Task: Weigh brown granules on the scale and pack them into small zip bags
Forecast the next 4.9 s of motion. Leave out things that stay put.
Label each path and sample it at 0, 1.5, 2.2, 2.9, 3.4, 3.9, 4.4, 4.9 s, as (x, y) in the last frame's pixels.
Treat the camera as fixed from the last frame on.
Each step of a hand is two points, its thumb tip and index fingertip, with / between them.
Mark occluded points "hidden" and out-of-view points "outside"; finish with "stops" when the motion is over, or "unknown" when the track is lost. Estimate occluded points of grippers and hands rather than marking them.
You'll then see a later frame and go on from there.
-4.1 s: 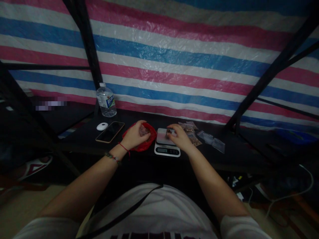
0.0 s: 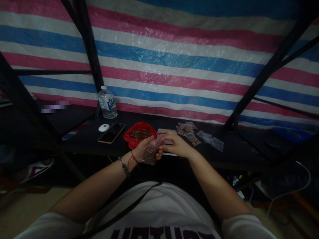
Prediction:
small clear zip bag: (151, 152) (165, 143) (164, 142) (163, 145) (163, 147) (160, 136) (186, 121) (188, 126)
left hand: (155, 135)/(161, 147) (162, 138)/(162, 136) (160, 137)/(157, 137) (162, 139)/(160, 139) (162, 140)/(161, 141) (155, 132)/(153, 132) (141, 130)/(143, 129) (143, 146)/(145, 142)
right hand: (161, 148)/(159, 145) (169, 135)/(169, 136) (167, 137)/(167, 136) (164, 138)/(164, 138) (163, 140)/(162, 141) (172, 132)/(170, 128) (187, 121)/(187, 119) (177, 131)/(177, 125)

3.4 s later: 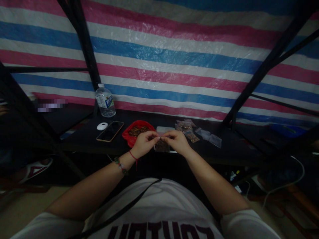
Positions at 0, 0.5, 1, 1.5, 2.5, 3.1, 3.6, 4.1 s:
small clear zip bag: (161, 144) (159, 134) (185, 118) (186, 123) (183, 126) stops
left hand: (160, 137)/(159, 138) (154, 129)/(152, 130) (140, 128)/(141, 127) (142, 143)/(144, 139) (142, 138)/(140, 134) (138, 137)/(138, 134) (137, 136)/(138, 133) (140, 132)/(141, 129)
right hand: (161, 137)/(160, 138) (170, 130)/(169, 125) (185, 118)/(185, 117) (175, 128)/(176, 122) (146, 132)/(144, 129) (143, 134)/(142, 134) (142, 133)/(140, 134) (141, 136)/(139, 132)

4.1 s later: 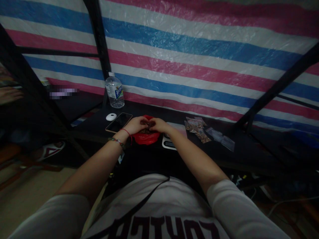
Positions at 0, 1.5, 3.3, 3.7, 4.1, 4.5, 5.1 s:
small clear measuring cup: (151, 124) (153, 122) (180, 128) stops
small clear zip bag: (228, 143) (228, 143) (228, 143) (227, 134) (226, 124) (175, 132) (173, 132)
left hand: (148, 127)/(149, 123) (146, 120)/(151, 116) (148, 121)/(150, 118) (151, 122)/(153, 119) (156, 122)/(158, 120) (167, 133)/(168, 131) (164, 131)/(163, 137)
right hand: (150, 130)/(147, 126) (149, 126)/(148, 119) unknown

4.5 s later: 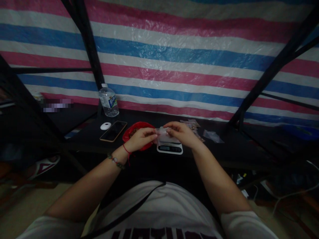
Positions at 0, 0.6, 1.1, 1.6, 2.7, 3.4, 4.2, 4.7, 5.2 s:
small clear measuring cup: (170, 131) (170, 131) (170, 131) (170, 131) (170, 131) (170, 131) (169, 126) (156, 127) (152, 121)
small clear zip bag: (164, 135) (162, 136) (160, 140) (159, 139) (160, 142) (157, 145) (145, 131) (147, 131) (132, 122)
left hand: (158, 137)/(160, 135) (156, 136)/(156, 141) (160, 140)/(161, 142) (158, 140)/(158, 144) (158, 140)/(159, 133) (163, 154)/(165, 140) (152, 136)/(150, 129) (156, 136)/(153, 129) (141, 126)/(139, 122)
right hand: (166, 131)/(163, 129) (170, 131)/(170, 128) (162, 140)/(158, 135) (164, 142)/(158, 140) (160, 147)/(157, 138) (158, 146)/(156, 145) (165, 131)/(166, 123) (153, 132)/(151, 124) (152, 126)/(150, 116)

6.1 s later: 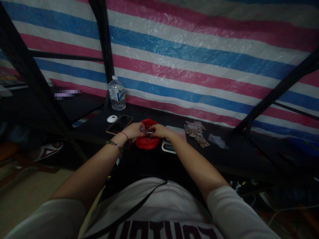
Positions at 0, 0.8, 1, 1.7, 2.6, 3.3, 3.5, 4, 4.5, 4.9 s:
small clear measuring cup: (150, 132) (152, 129) (149, 129) (152, 126) (151, 127) (153, 127) (153, 127) (156, 126) (178, 130) (179, 133)
small clear zip bag: (142, 128) (142, 126) (144, 126) (142, 121) (142, 122) (143, 120) (142, 119) (140, 119) (144, 123) (153, 127)
left hand: (146, 135)/(144, 132) (145, 131)/(144, 129) (147, 131)/(145, 129) (148, 126)/(146, 121) (148, 126)/(147, 122) (150, 124)/(148, 120) (150, 123)/(147, 119) (147, 122)/(144, 116) (151, 126)/(148, 123) (160, 133)/(155, 126)
right hand: (151, 137)/(147, 134) (155, 130)/(152, 129) (152, 131)/(149, 132) (150, 133)/(148, 126) (150, 134)/(149, 128) (150, 133)/(148, 126) (150, 132)/(149, 125) (154, 130)/(152, 124) (174, 132)/(176, 128) (180, 131)/(180, 126)

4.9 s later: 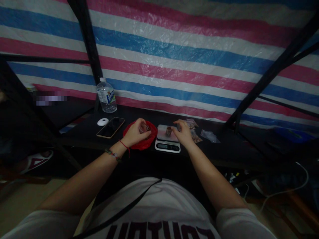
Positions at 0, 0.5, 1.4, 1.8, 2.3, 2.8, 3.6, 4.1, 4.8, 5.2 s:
small clear zip bag: (144, 127) (159, 143) (164, 137) (166, 136) (164, 135) (154, 131) (143, 127) (147, 131) (153, 133) (158, 138)
left hand: (151, 132)/(146, 126) (164, 152)/(164, 138) (160, 140)/(160, 132) (159, 142)/(161, 131) (158, 137)/(157, 130) (160, 136)/(157, 130) (149, 126)/(146, 123) (154, 133)/(152, 129) (160, 138)/(157, 131) (164, 145)/(162, 136)
right hand: (171, 129)/(172, 124) (161, 144)/(158, 148) (169, 141)/(164, 134) (170, 140)/(164, 134) (170, 139)/(164, 131) (165, 128)/(159, 124) (178, 130)/(177, 126) (168, 132)/(169, 126) (166, 134)/(168, 123) (161, 140)/(159, 133)

